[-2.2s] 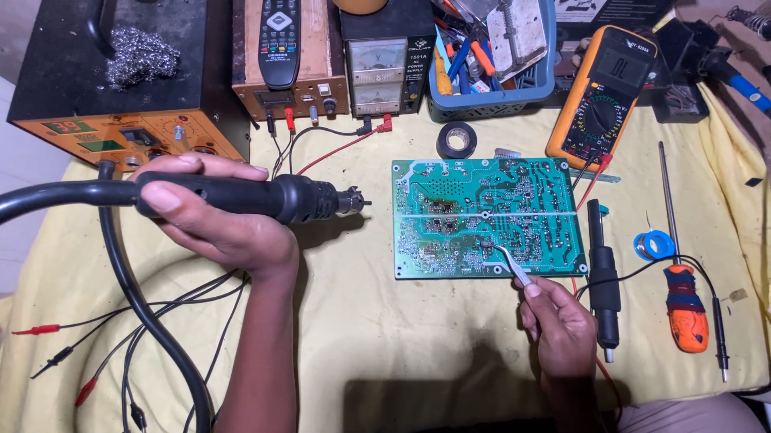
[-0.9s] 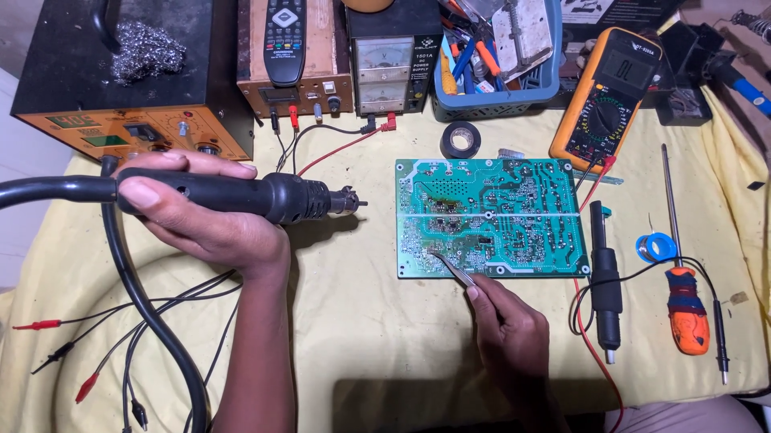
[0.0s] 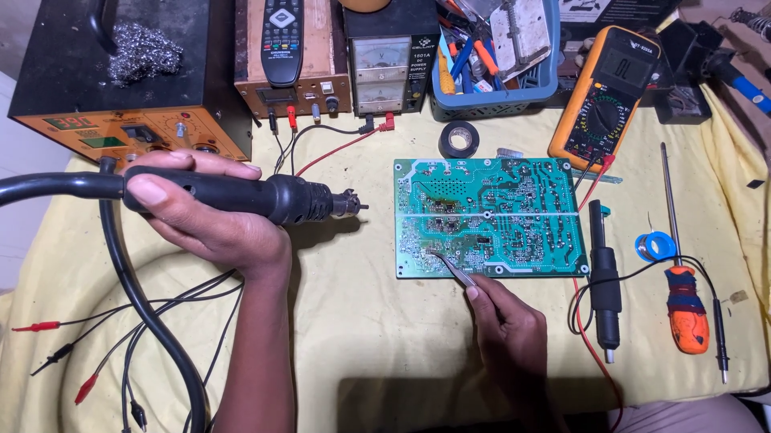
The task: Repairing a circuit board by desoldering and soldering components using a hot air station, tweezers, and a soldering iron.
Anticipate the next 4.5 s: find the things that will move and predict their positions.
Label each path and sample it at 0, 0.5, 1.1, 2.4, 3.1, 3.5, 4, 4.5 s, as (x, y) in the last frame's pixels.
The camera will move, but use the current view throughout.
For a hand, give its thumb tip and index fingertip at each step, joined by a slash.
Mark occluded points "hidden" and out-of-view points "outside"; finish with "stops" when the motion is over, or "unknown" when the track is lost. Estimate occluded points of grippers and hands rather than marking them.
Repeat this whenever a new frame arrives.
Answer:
black hot air gun with hose: (243, 196) (246, 196) (244, 196) (244, 198) (247, 200) (258, 219) (243, 258) (231, 261)
curved metal tweezers: (459, 273) (457, 274) (461, 274) (460, 274) (476, 309) (493, 310) stops
left hand: (137, 189)/(185, 166) (141, 188)/(188, 165) (140, 189)/(187, 166) (138, 187)/(188, 166) (140, 191)/(187, 168) (130, 228)/(186, 188) (69, 301)/(149, 234) (56, 319)/(133, 256)
right hand: (475, 291)/(461, 280) (474, 292)/(458, 281) (477, 293)/(465, 280) (475, 291)/(462, 282) (492, 331)/(481, 315) (509, 335)/(500, 317) (506, 338)/(496, 317) (508, 334)/(493, 315)

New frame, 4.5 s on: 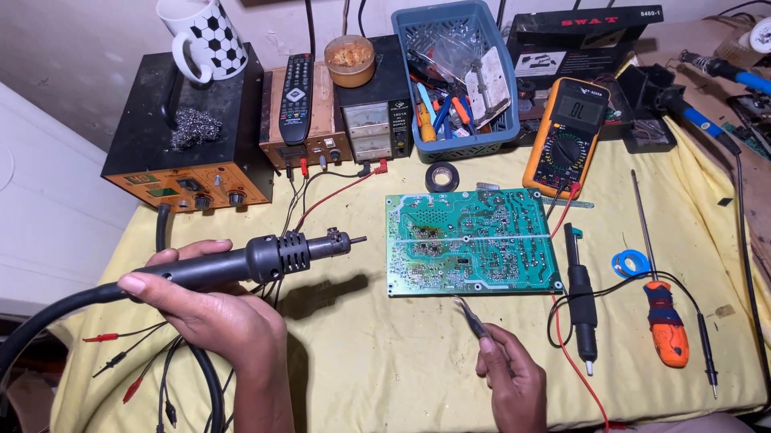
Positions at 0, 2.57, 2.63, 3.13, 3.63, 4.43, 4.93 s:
black hot air gun with hose: (239, 263) (145, 81) (145, 80) (147, 86) stops
left hand: (129, 287)/(175, 259) (97, 103)/(127, 110) (101, 102)/(130, 108) (113, 112)/(149, 112) (131, 116)/(162, 101) (136, 128)/(163, 96) (147, 118)/(164, 107)

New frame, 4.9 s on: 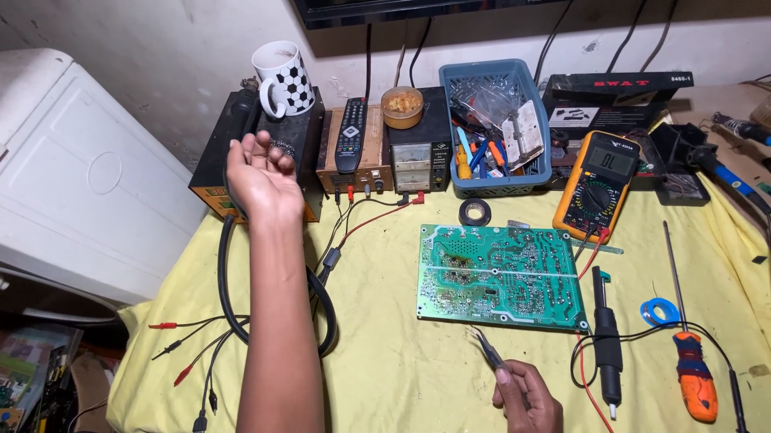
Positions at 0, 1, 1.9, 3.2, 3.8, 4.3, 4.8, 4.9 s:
curved metal tweezers: (490, 354) (495, 356) (494, 354) (493, 353) (491, 350) (476, 323) stops
left hand: (237, 144)/(250, 136) (263, 247)/(268, 243) (293, 216)/(296, 234) (288, 215)/(302, 234) (228, 248)/(233, 249) (405, 251)/(410, 250) (415, 243)/(420, 260) (415, 243)/(419, 261)
right hand: (500, 372)/(493, 374) (504, 374)/(501, 371) (503, 375)/(499, 372) (503, 374)/(498, 372) (501, 372)/(494, 367) (485, 336)/(476, 334) stops

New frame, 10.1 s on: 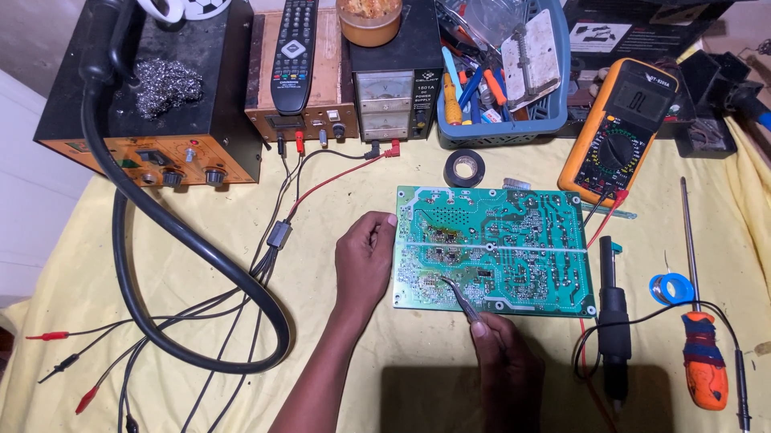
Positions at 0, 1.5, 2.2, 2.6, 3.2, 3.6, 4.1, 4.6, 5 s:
curved metal tweezers: (466, 306) (464, 286) (463, 308) (457, 306) (456, 306) (460, 305) stops
right hand: (480, 330)/(473, 322) (472, 308)/(470, 304) (478, 324)/(466, 333) (471, 319)/(461, 334) (470, 320)/(460, 332) (474, 320)/(462, 332) (475, 319)/(464, 329) stops

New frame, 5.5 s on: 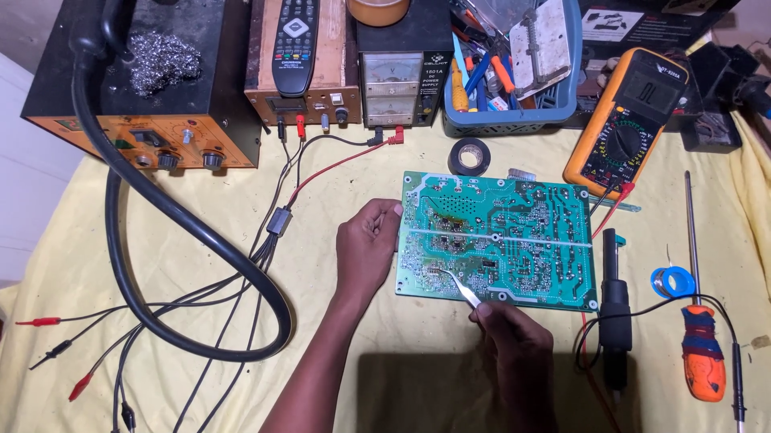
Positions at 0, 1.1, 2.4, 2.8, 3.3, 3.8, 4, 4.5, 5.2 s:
curved metal tweezers: (469, 295) (459, 294) (460, 296) (460, 295) (468, 296) (468, 295) (466, 294) (464, 296) (671, 228)
right hand: (484, 310)/(470, 321) (475, 305)/(462, 320) (474, 306)/(464, 324) (477, 307)/(467, 329) (483, 304)/(472, 322) (485, 305)/(475, 326) (482, 305)/(472, 326) (479, 305)/(470, 328) (689, 248)/(680, 247)

